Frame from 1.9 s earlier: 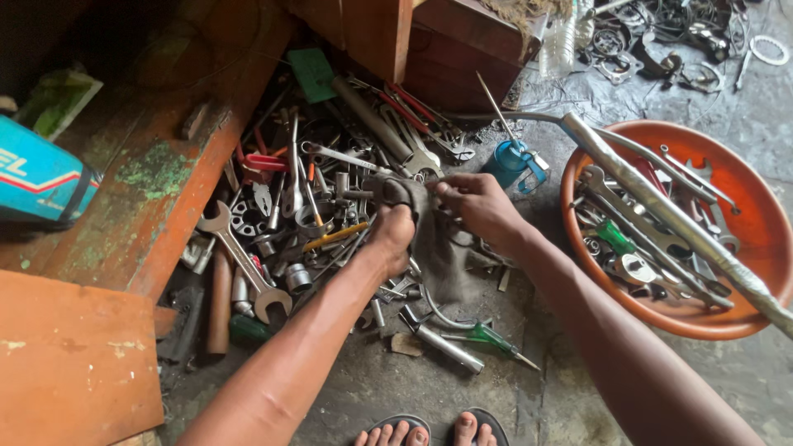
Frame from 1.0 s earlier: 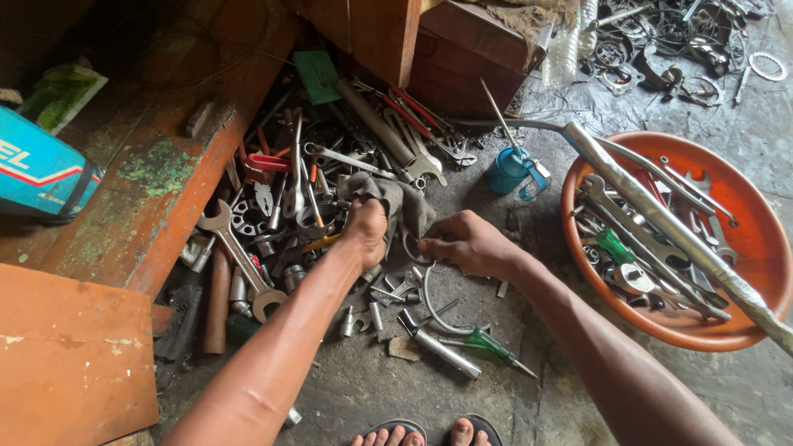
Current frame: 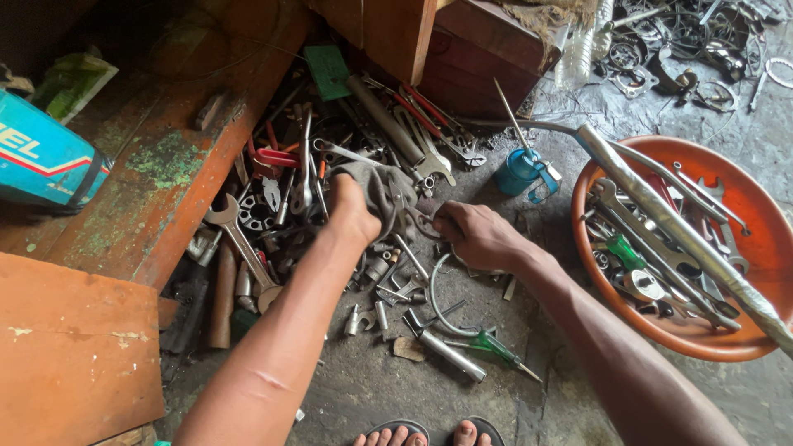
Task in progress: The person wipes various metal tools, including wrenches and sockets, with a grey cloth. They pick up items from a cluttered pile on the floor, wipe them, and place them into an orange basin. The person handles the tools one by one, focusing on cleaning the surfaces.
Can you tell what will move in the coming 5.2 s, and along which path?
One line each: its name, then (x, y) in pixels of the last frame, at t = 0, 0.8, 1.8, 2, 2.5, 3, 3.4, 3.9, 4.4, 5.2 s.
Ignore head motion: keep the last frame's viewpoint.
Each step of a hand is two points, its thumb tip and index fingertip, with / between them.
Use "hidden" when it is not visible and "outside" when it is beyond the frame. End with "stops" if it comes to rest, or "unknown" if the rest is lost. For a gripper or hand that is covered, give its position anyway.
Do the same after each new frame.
grey wiping cloth: (387, 195) (404, 203) (394, 236) (381, 233) (406, 223) (430, 212) (415, 225) (420, 214) (429, 228) (426, 236)
metal pliers: (421, 223) (440, 222) (436, 189) (434, 192) (431, 199) (427, 206) (433, 191) (440, 172) (448, 149) (470, 195)
left hand: (350, 169)/(377, 167) (400, 211)/(407, 215) (384, 231)/(390, 229) (386, 214)/(395, 221) (399, 194)/(405, 209) (408, 198)/(412, 196) (397, 199)/(409, 193) (413, 192)/(425, 193) (405, 171)/(411, 201) (420, 236)/(429, 223)
right hand: (437, 222)/(442, 224) (461, 229)/(459, 215) (497, 204)/(479, 203) (521, 202)/(505, 192) (426, 221)/(435, 203) (466, 187)/(458, 196) (430, 213)/(423, 195) (425, 202)/(438, 205) (465, 160)/(454, 177) (479, 171)/(471, 184)

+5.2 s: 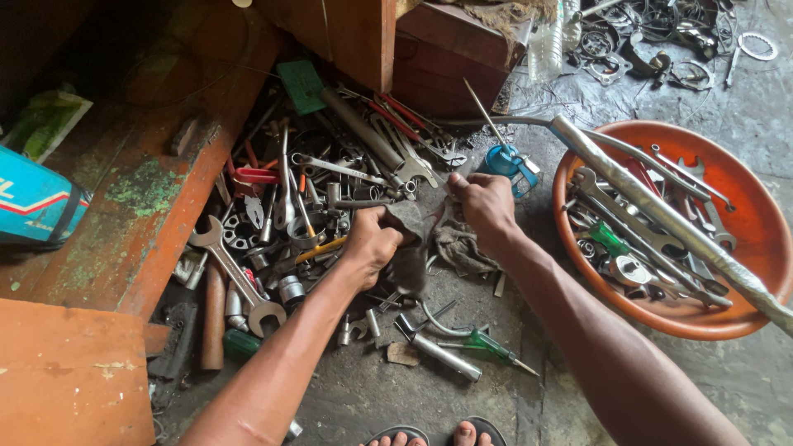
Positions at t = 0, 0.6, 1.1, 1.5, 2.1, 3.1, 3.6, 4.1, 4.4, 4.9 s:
grey wiping cloth: (409, 242) (332, 226) (332, 220) (323, 220) (321, 229) (367, 205) (396, 228) (397, 240) (388, 252) (388, 240)
metal pliers: (444, 198) (591, 148) (569, 187) (572, 194) stops
curved grey hose: (430, 317) (430, 317) (430, 317) (430, 317) (430, 317) (403, 206) (410, 192) (444, 173) (466, 176) (392, 199)
dirty brown rag: (463, 248) (463, 248) (463, 248) (463, 248) (505, 213) hidden hidden (515, 210) stops
left hand: (404, 242)/(411, 229) (324, 210)/(341, 207) (321, 169)/(339, 190) (301, 170)/(334, 190) (312, 186)/(326, 198) (369, 198)/(379, 199) (401, 203)/(410, 205) (392, 240)/(412, 229) (374, 249)/(385, 253) (380, 226)/(397, 224)
right hand: (454, 173)/(448, 186) (597, 151)/(594, 154) (575, 181)/(570, 170) (478, 235)/(481, 224) (517, 187)/(523, 184) (433, 201)/(429, 199) (434, 181)/(418, 174) (511, 133)/(503, 134) (541, 136)/(534, 141) (411, 202)/(406, 197)

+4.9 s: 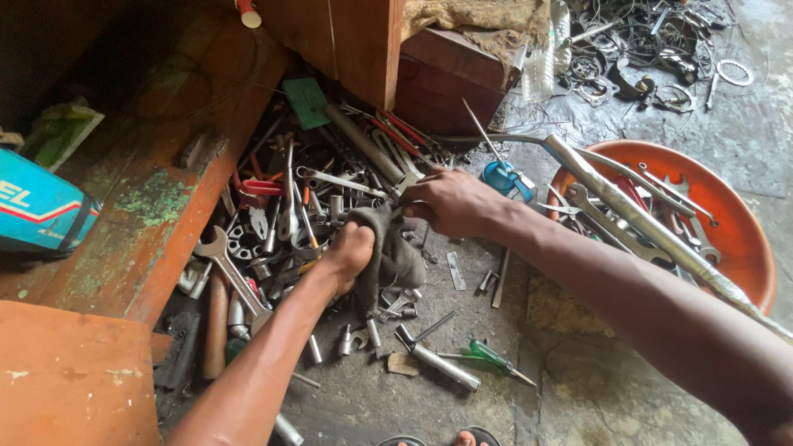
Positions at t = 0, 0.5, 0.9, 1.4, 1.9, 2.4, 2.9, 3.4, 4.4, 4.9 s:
grey wiping cloth: (389, 251) (378, 272) (404, 227) (419, 250) (368, 230) (358, 223) (308, 228) (303, 223) (347, 165) (354, 176)
curved grey hose: (399, 211) (468, 132) (418, 196) (475, 153) (419, 166) (429, 270) (352, 228) (701, 143) (694, 204) (694, 204)
left hand: (381, 238)/(397, 236) (362, 250)/(374, 248) (412, 230)/(424, 231) (423, 246)/(432, 249) (356, 204)/(376, 218) (344, 194)/(360, 190) (255, 192)/(275, 185) (261, 182)/(283, 185) (322, 116)/(361, 138) (333, 128)/(366, 150)
right hand: (411, 215)/(406, 210) (510, 130)/(501, 132) (420, 171)/(417, 186) (506, 98)/(498, 120) (444, 183)/(441, 162) (393, 243)/(361, 196) (421, 222)/(412, 229) (640, 177)/(652, 186) (488, 226)/(491, 228) (451, 253)/(462, 247)

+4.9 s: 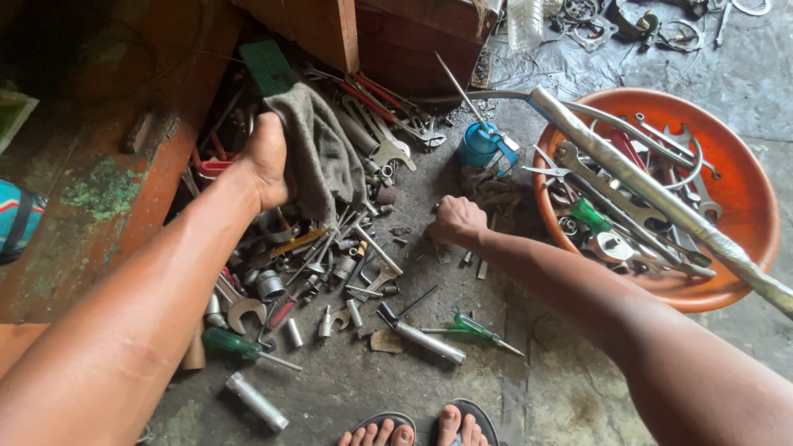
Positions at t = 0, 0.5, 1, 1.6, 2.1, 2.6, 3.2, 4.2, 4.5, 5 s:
grey wiping cloth: (317, 151) (311, 178) (390, 205) (369, 219) (370, 219) (380, 224) (384, 216) (394, 228) (388, 221) (382, 233)
thin flat metal strip: (442, 249) (432, 227) (417, 190) hidden hidden hidden hidden (403, 198) (402, 187) (392, 197)
left hand: (287, 98)/(328, 121) (282, 149)/(316, 149) (387, 209)/(401, 204) (365, 167)/(377, 185) (359, 181)/(369, 191) (372, 201)/(380, 206) (379, 212)/(392, 206) (389, 212)/(401, 206) (383, 196)/(382, 192) (391, 187)/(387, 205)
right hand: (436, 226)/(447, 218) (440, 205)/(431, 195) (425, 184)/(417, 180) (424, 239)/(430, 228) (453, 243)/(456, 233) (443, 242)/(441, 229) (444, 244)/(444, 231) (409, 187)/(416, 195) (415, 170)/(418, 182) (423, 172)/(424, 183)

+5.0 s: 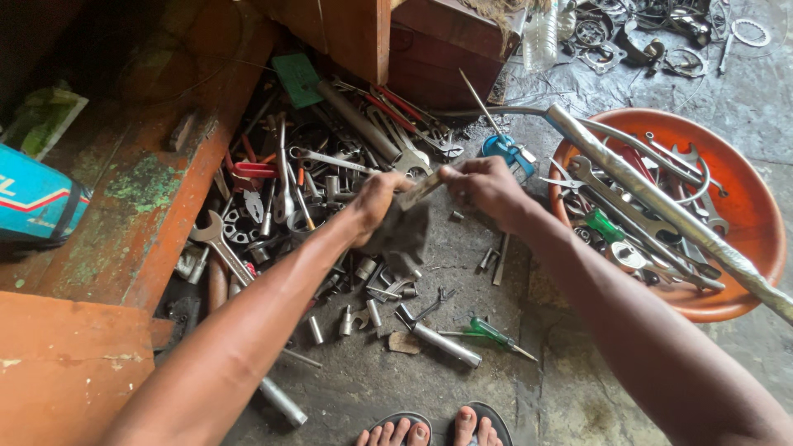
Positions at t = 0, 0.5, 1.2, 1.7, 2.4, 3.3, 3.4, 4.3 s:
grey wiping cloth: (403, 229) (434, 212) (443, 164) (427, 212) (537, 208) (531, 257) (531, 261) (430, 181)
thin flat metal strip: (423, 188) (407, 168) (527, 187) (625, 202) hidden hidden hidden hidden
left hand: (413, 185)/(408, 202) (407, 162)/(427, 172) (434, 198)/(441, 210) (621, 179)/(612, 193) (430, 217)/(425, 222) (518, 238)/(507, 226) (519, 235)/(504, 226) (423, 188)/(432, 198)
right hand: (444, 172)/(443, 183) (437, 190)/(424, 179) (444, 165)/(444, 155) (426, 229)/(423, 230) (508, 172)/(524, 174) (541, 276)/(543, 273) (539, 279)/(540, 272) (439, 188)/(444, 179)

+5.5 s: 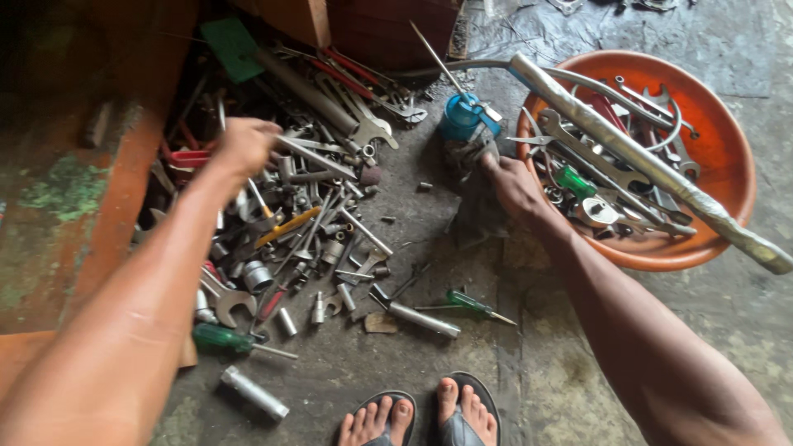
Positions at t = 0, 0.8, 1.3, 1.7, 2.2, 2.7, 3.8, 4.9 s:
grey wiping cloth: (478, 198) (400, 191) (401, 165) (439, 173) (427, 172) (468, 214) (436, 201) (388, 169)
long flat steel bar: (312, 155) (393, 175) (401, 183) (408, 191) (417, 201) (418, 202) hidden hidden
left hand: (274, 133)/(282, 133) (378, 184)/(373, 192) (412, 203)/(390, 202) (418, 214)/(413, 232) (398, 210)/(395, 232) (366, 194)/(371, 201) (340, 223)/(347, 218) (345, 174)/(356, 173)
right hand: (482, 154)/(472, 170) (433, 140)/(422, 168) (415, 163)/(416, 158) (439, 158)/(436, 158) (451, 139)/(443, 134) (445, 193)/(440, 174) (444, 136)/(448, 130) (397, 128)/(389, 169)

